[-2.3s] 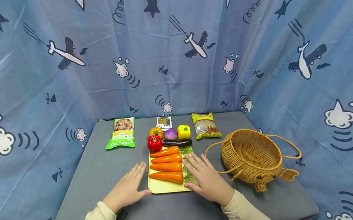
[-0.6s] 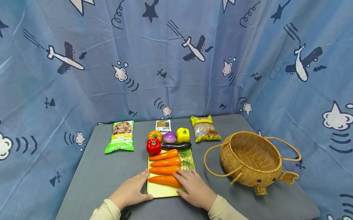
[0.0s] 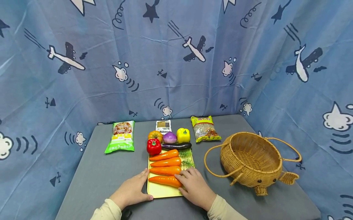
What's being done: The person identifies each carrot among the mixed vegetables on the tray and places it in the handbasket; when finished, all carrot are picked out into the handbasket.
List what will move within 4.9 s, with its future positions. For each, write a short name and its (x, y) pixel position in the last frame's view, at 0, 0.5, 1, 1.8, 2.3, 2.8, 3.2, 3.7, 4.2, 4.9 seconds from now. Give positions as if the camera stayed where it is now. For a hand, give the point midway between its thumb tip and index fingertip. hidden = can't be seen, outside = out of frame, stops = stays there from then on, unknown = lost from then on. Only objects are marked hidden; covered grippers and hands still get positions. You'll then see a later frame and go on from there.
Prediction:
orange carrot with green leaves: (168, 181) (169, 182) (170, 182) (168, 167) (197, 152) (229, 141) (264, 148) (250, 158) (247, 160) (248, 164)
right hand: (182, 182) (183, 182) (186, 181) (184, 168) (214, 155) (246, 146) (275, 152) (263, 158) (257, 160) (261, 163)

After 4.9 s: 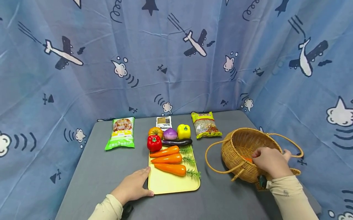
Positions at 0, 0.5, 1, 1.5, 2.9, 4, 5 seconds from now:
orange carrot with green leaves: (172, 169) (172, 169) (172, 169) (172, 169) (171, 177) (171, 177) (172, 167)
right hand: (263, 160) (252, 142) (226, 148) (197, 163) (184, 180) (184, 181) (187, 171)

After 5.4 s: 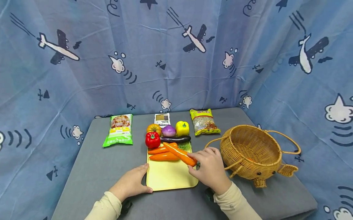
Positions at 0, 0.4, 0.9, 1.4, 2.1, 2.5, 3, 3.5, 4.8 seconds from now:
orange carrot with green leaves: (181, 155) (197, 146) (219, 138) (247, 140) (248, 153) (245, 151) (247, 155) (249, 159) (249, 159)
right hand: (194, 160) (209, 151) (231, 145) (258, 147) (257, 152) (254, 150) (251, 147) (217, 145) (176, 165)

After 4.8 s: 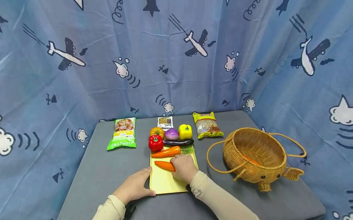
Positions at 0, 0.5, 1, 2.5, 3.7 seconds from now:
orange carrot with green leaves: (167, 166) (168, 160) (193, 138) hidden (249, 157)
right hand: (179, 168) (179, 161) (202, 140) (244, 142) (177, 152)

